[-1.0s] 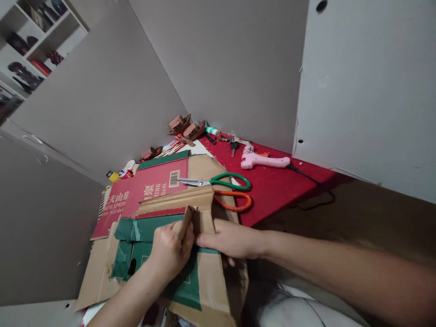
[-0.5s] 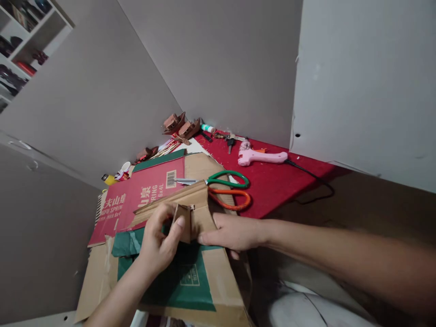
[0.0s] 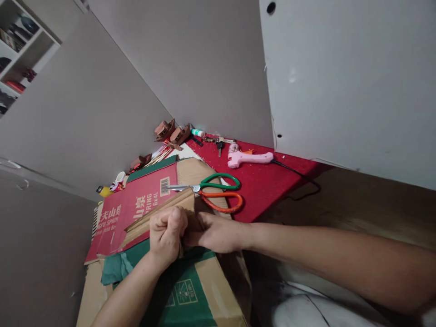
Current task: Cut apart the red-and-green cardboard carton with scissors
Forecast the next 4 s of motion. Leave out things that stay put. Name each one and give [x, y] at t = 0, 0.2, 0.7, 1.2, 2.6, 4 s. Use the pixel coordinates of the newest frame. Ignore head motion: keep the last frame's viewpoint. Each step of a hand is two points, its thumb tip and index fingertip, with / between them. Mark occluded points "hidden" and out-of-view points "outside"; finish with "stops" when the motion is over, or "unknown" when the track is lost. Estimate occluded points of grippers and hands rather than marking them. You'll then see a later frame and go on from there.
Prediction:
red-and-green cardboard carton: [168, 265] [169, 262] [173, 256] [159, 277] [170, 278] hidden
scissors with green and orange handles: [206, 190] [206, 190] [206, 190] [206, 190] [239, 251] [231, 253]
left hand: [174, 210]/[177, 236] [168, 212]/[168, 238] [158, 199]/[162, 226] [103, 243]/[112, 238] outside/[162, 313] unknown
right hand: [188, 243]/[197, 242] [192, 246]/[202, 245] [194, 241]/[213, 249] [220, 200]/[217, 188] [244, 263]/[256, 244] [230, 259]/[249, 245]

